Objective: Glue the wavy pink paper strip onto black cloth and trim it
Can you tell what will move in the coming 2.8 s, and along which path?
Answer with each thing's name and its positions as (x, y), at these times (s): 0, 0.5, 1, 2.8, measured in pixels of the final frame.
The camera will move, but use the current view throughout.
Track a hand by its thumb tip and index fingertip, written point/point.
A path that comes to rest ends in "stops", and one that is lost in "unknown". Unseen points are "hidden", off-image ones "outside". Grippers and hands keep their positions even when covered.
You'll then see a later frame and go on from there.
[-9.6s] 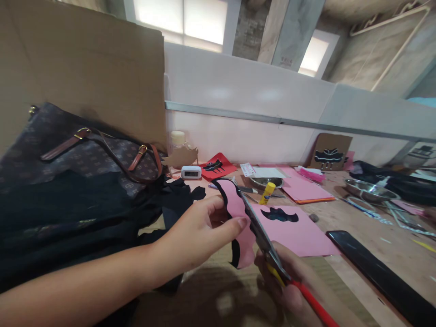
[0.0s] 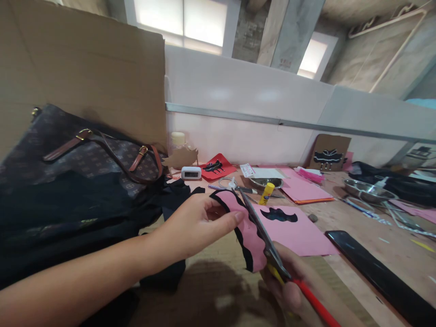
wavy pink paper strip on black cloth: (246, 227) (242, 224) (236, 224) (240, 227)
left hand: (245, 215)/(248, 227) (245, 212)/(247, 223) (244, 210)/(241, 220) (248, 216)/(248, 224)
right hand: (266, 290)/(253, 272) (263, 286)/(255, 274) (265, 283)/(253, 268) (260, 282)/(248, 270)

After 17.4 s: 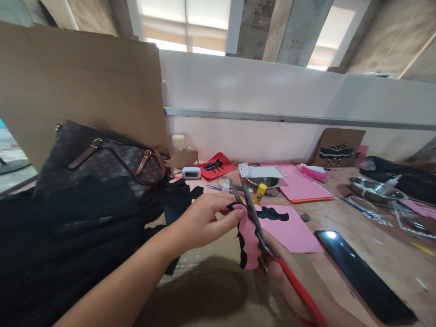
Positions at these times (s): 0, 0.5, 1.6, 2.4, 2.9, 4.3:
wavy pink paper strip on black cloth: (247, 234) (247, 235) (237, 233) (236, 227) (238, 224) (231, 222)

